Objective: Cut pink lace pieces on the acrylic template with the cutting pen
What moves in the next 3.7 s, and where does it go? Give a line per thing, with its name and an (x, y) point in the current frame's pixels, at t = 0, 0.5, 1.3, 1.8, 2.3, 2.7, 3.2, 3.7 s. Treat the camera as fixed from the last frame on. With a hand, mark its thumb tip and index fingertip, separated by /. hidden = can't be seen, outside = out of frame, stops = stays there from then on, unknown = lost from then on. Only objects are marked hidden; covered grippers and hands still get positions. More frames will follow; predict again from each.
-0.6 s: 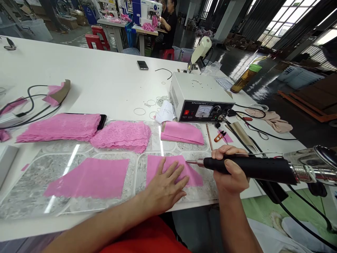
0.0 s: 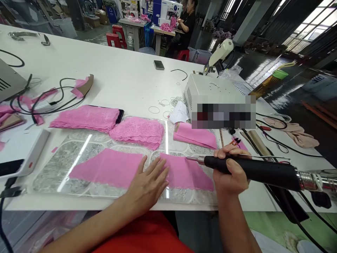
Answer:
black cutting pen: (256, 171) (251, 166) (241, 162) (239, 161) (228, 162) (225, 160) (228, 161) (228, 165)
left hand: (168, 180)/(170, 170) (167, 182)/(167, 170) (166, 190)/(168, 176) (167, 191)/(168, 176) (162, 209)/(165, 196) (163, 209)/(164, 195) (163, 213)/(164, 196) (164, 213)/(164, 197)
right hand: (228, 161)/(232, 155) (222, 159)/(226, 155) (212, 156)/(215, 151) (210, 155)/(213, 151) (195, 160)/(197, 153) (191, 160)/(192, 152) (193, 161)/(194, 153) (191, 167)/(191, 160)

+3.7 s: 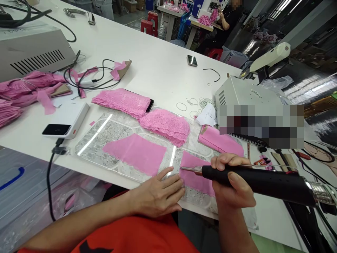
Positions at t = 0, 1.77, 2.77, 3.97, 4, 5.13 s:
black cutting pen: (263, 183) (268, 230) stops
layered pink lace panel: (200, 176) (179, 146) (146, 150) (145, 150) (145, 147) hidden
left hand: (183, 208)/(184, 192) (167, 141)/(168, 143) (110, 146)/(111, 148) (105, 147)/(108, 152) (105, 145)/(107, 150) (138, 111)/(141, 112)
right hand: (230, 174)/(232, 166) (212, 208)/(218, 197) (157, 170)/(155, 171) (156, 165)/(159, 170) (157, 160)/(161, 166) (169, 119)/(166, 120)

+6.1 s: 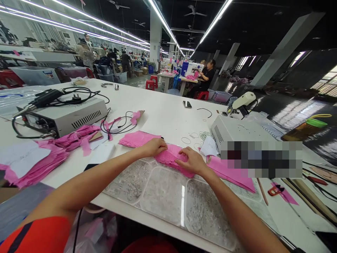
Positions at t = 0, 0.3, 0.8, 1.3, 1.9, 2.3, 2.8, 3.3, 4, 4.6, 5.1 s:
sheer pink lace piece: (173, 155) (175, 154) (163, 189) stops
right hand: (179, 158)/(179, 155) (191, 163)/(185, 160) (192, 199)/(181, 195) (181, 161)/(178, 160) (182, 162)/(179, 162) (183, 162)/(180, 162) (170, 151)/(167, 152) (172, 160)/(169, 159) (173, 160)/(170, 159) (163, 158)/(162, 160) (164, 156)/(166, 160)

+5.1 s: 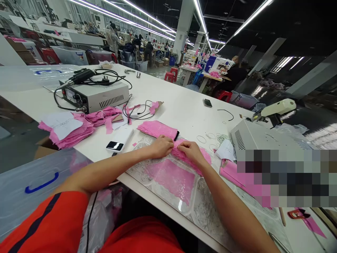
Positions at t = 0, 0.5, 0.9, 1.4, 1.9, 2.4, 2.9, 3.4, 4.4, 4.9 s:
sheer pink lace piece: (183, 150) (196, 146) (239, 172) (231, 211) (228, 210) (228, 210) (228, 210) hidden hidden hidden
plain pink fabric piece: hidden hidden hidden hidden (246, 175) (242, 171) (249, 174) (238, 210) (236, 210) (235, 210)
left hand: (171, 148)/(171, 151) (198, 154)/(189, 150) (217, 169)/(217, 167) (215, 192)/(217, 195) (235, 171)/(234, 165) (234, 168)/(232, 163) (235, 167)/(231, 171) (216, 205)/(214, 211) (212, 205)/(210, 213) (212, 207)/(210, 212)
right hand: (179, 148)/(181, 152) (202, 138)/(201, 140) (265, 179)/(262, 179) (263, 225)/(262, 223) (261, 191)/(255, 188) (251, 183)/(247, 180) (260, 191)/(256, 188) (259, 242)/(255, 239) (260, 246)/(255, 239) (261, 246)/(255, 238)

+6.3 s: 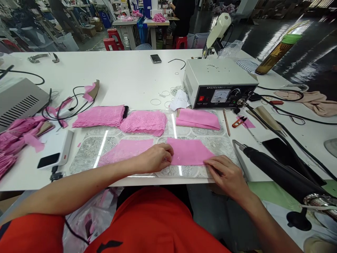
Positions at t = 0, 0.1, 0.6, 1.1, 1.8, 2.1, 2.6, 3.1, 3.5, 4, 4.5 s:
black cutting pen: (279, 174) (279, 174) (279, 174) (279, 174) (279, 174) (279, 174) (279, 174) (279, 174) (279, 174) (279, 174) (289, 179)
plain pink fabric piece: (189, 152) (189, 152) (185, 151) (186, 150) (133, 152) (134, 157) (141, 156) (136, 156) (130, 156) stops
left hand: (167, 162)/(169, 167) (167, 161)/(169, 167) (169, 159)/(170, 163) (166, 157)/(169, 161) (129, 130)/(138, 144) (124, 147)/(127, 148) (121, 151)/(128, 144) (115, 153)/(122, 144) (114, 152)/(119, 144) (161, 159)/(173, 155) (195, 159)/(211, 157)
right hand: (209, 165)/(203, 163) (209, 164)/(203, 162) (190, 164)/(189, 156) (205, 156)/(200, 152) (129, 149)/(122, 153) (135, 144)/(130, 144) (156, 146)/(157, 149) (151, 159)/(149, 161) (154, 164)/(150, 166) (227, 168)/(225, 165) (255, 162)/(285, 159)

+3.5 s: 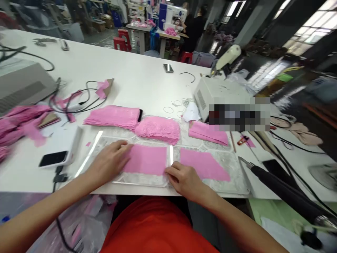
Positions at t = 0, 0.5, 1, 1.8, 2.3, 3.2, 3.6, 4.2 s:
black cutting pen: (290, 196) (290, 196) (303, 205) outside outside outside (294, 201) (268, 185)
left hand: (134, 153)/(138, 145) (182, 168)/(194, 165) (215, 173)/(230, 173) (214, 175)/(226, 174) (215, 175)/(226, 173) (216, 176)/(227, 174) (190, 163)/(200, 168) (180, 161)/(195, 168)
right hand: (175, 172)/(169, 173) (247, 186)/(244, 182) (273, 184)/(302, 185) outside (329, 204)/(325, 194) (331, 209)/(332, 198) (295, 199)/(291, 187) (249, 183)/(248, 172)

